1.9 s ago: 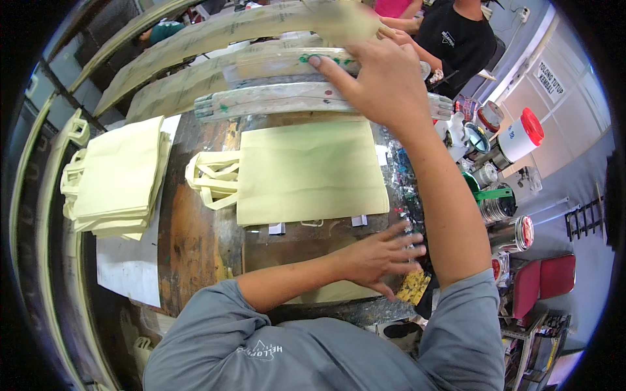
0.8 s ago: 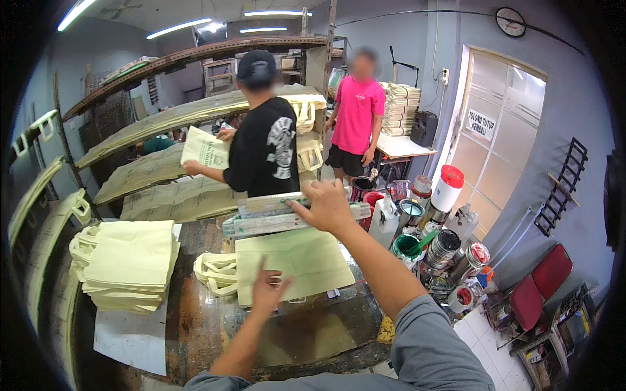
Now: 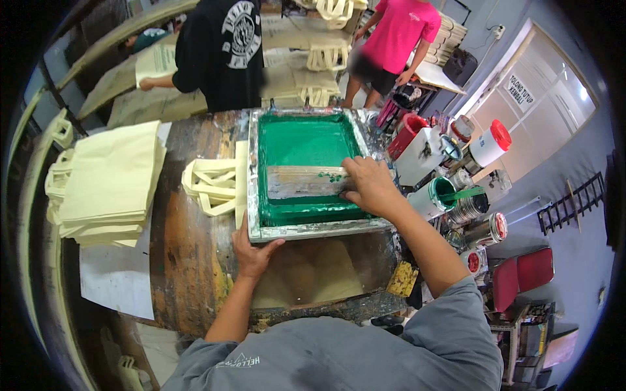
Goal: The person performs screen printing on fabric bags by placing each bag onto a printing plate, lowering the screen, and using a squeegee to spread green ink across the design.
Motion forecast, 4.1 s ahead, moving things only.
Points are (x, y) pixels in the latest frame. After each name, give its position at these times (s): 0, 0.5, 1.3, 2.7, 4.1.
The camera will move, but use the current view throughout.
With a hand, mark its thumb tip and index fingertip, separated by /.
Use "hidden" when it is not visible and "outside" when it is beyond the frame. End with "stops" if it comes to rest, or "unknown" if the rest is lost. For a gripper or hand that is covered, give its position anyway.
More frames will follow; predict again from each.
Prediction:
screen printing frame with green ink: (313, 171) (311, 178) (308, 184) (310, 183) (311, 173)
wooden squeegee: (315, 181) (308, 169) (301, 124) (302, 132) (314, 215)
left hand: (284, 244)/(245, 213) (286, 253)/(245, 218) (280, 260)/(251, 228) (300, 134)/(274, 130) (272, 254)/(250, 227)
right hand: (347, 195)/(346, 170) (332, 180)/(327, 164) (318, 132)/(314, 113) (320, 142)/(325, 122) (330, 221)/(331, 203)

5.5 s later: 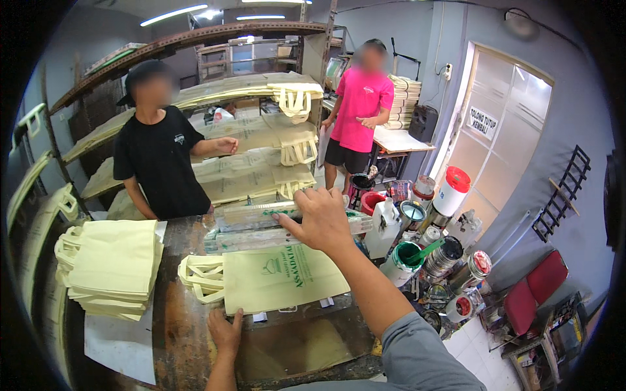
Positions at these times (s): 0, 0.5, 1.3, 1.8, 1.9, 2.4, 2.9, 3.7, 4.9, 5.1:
screen printing frame with green ink: (284, 233) (282, 229) (282, 223) (277, 222) (273, 223) (268, 223) (278, 222) (278, 215) (282, 216) (281, 219)
wooden squeegee: (274, 213) (275, 211) (274, 202) (270, 199) (267, 200) (263, 199) (268, 200) (272, 189) (275, 196) (273, 198)
cream tote bag: (284, 276) (284, 276) (284, 276) (278, 271) (277, 271) (267, 274) (169, 267) (68, 190) stops
left hand: (241, 313)/(224, 314) (237, 309)/(222, 309) (241, 310)/(228, 309) (239, 310)/(227, 305) (238, 309)/(224, 300) (227, 279)/(219, 269) (99, 241)/(99, 230) (323, 321)/(309, 288) (327, 321)/(307, 290) (326, 316)/(305, 288)
right hand: (279, 218)/(302, 208) (276, 216)/(300, 206) (281, 203)/(304, 195) (275, 205)/(299, 194) (276, 207)/(298, 194) (278, 203)/(300, 193) (278, 203)/(300, 192) (274, 194)/(300, 184) (273, 200)/(296, 191) (274, 200)/(297, 190)

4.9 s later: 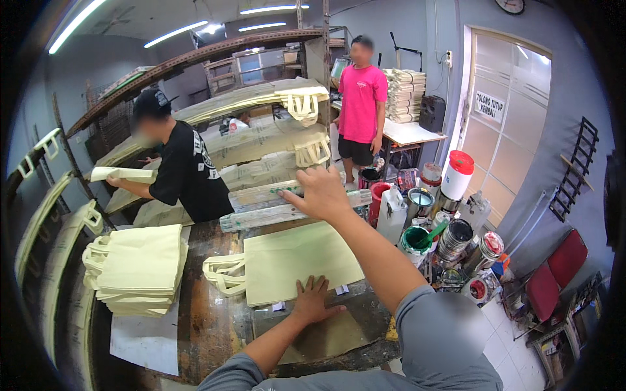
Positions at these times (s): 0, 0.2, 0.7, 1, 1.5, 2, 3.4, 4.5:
screen printing frame with green ink: (291, 208) (290, 211) (287, 216) (295, 239) (297, 252) stops
wooden squeegee: (284, 192) (282, 193) (283, 196) (291, 245) (306, 264) (304, 274) (292, 231) (304, 285)
left hand: (343, 310)/(324, 281) (342, 305)/(322, 280) (314, 284)/(292, 256) (264, 280)/(243, 258) (284, 316)/(253, 296) (285, 319)/(255, 299) (292, 234)/(273, 232) (291, 313)/(259, 286)
right hand: (282, 194)/(303, 185) (282, 195)/(303, 184) (283, 199)/(304, 188) (303, 254)/(313, 234) (329, 272)/(322, 254) (330, 278)/(324, 265) (313, 234)/(307, 220) (325, 291)/(321, 271)

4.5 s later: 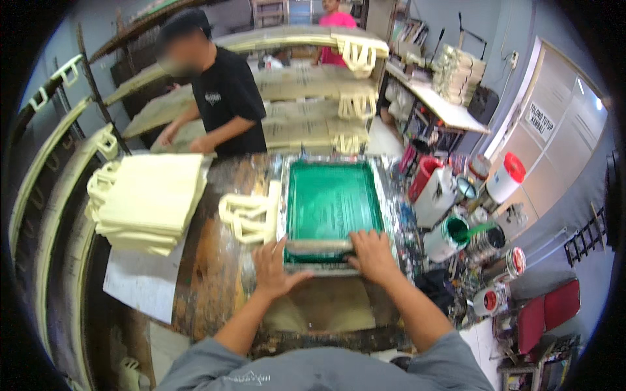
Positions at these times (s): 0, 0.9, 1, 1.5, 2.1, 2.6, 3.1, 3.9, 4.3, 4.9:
screen printing frame with green ink: (333, 210) (339, 195) (341, 182) (342, 186) (349, 188) (348, 190) (346, 191) (352, 191) (345, 190) (344, 190)
wooden squeegee: (331, 246) (338, 216) (341, 189) (336, 200) (342, 201) (341, 203) (340, 206) (347, 206) (343, 201) (341, 204)
left hand: (310, 275)/(284, 239) (289, 236)/(267, 214) (290, 208)/(269, 189) (250, 169)/(245, 160) (315, 113)/(297, 105) (302, 111)/(294, 109) (308, 116)/(303, 114) (357, 150)/(335, 127) (370, 89)/(347, 61) (340, 135)/(325, 113)
right hand: (351, 259)/(352, 236) (342, 231)/(357, 209) (345, 203)/(364, 186) (342, 213)/(364, 202) (340, 212)/(361, 200) stops

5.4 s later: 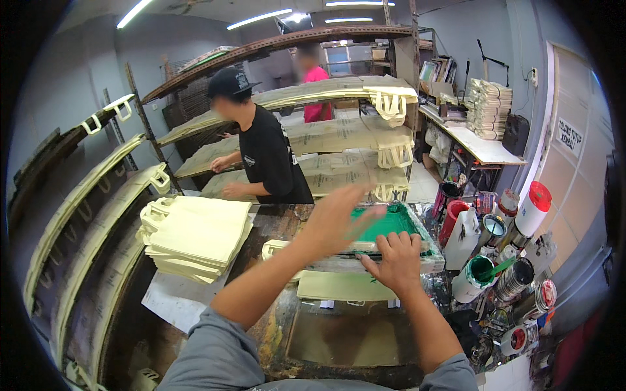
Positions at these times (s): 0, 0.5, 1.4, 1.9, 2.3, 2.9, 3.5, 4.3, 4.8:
screen printing frame with green ink: (372, 237) (364, 229) (360, 223) (361, 222) (361, 215) (359, 218) (360, 216) (362, 230) (363, 257)
wooden squeegee: (372, 247) (366, 215) (355, 208) (357, 208) (359, 201) (357, 202) (358, 193) (363, 218) (359, 266)
cream tote bag: (346, 285) (346, 285) (346, 285) (350, 268) (343, 255) (209, 235) (207, 246) stops
left hand: (378, 215)/(370, 186) (317, 294)/(307, 293) (310, 296)/(297, 290) (299, 291)/(294, 291) (290, 240)/(289, 242) (145, 215)/(147, 219) (387, 325)/(382, 290) (319, 255)/(291, 233) (331, 314)/(307, 286)
right hand: (363, 259)/(382, 246) (362, 226)/(380, 214) (361, 216)/(379, 203) (359, 215)/(379, 207) (361, 211)/(381, 202) (363, 209)/(384, 202) (355, 197)/(378, 186) (362, 231)/(381, 217) (381, 279)/(379, 257)

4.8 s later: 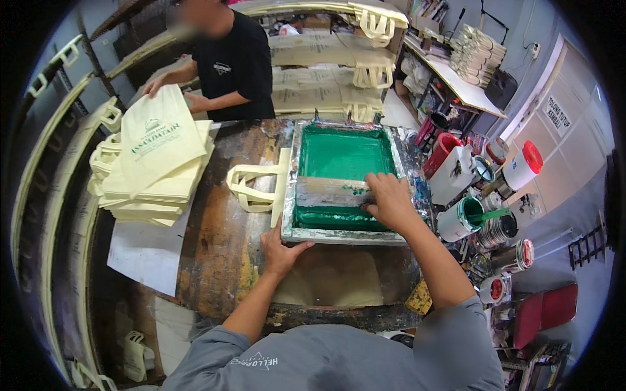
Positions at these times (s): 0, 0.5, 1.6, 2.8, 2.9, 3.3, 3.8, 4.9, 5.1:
screen printing frame with green ink: (347, 181) (345, 186) (344, 190) (346, 179) (347, 173) (358, 143) (360, 138) (364, 136) (367, 132)
wooden squeegee: (344, 192) (343, 178) (341, 153) (349, 223) (348, 209) (356, 128) (361, 117) (367, 111) (366, 104)
cream tote bag: (281, 186) (281, 186) (281, 186) (281, 186) (281, 186) (281, 186) (338, 191) (187, 155) (172, 167)
left hand: (313, 246)/(284, 214) (311, 258)/(283, 222) (342, 158)/(320, 150) (310, 248)/(285, 216) (310, 233)/(281, 204) (294, 224)/(264, 205) (277, 208)/(269, 203) (116, 139)/(116, 134) (110, 150)/(89, 152)
right hand: (369, 208)/(368, 183) (362, 188)/(363, 174) (360, 164)/(359, 148) (351, 239)/(369, 224) (354, 226)/(375, 211) (361, 132)/(387, 130) (361, 120)/(386, 121) (364, 110)/(390, 110) (368, 104)/(394, 104)

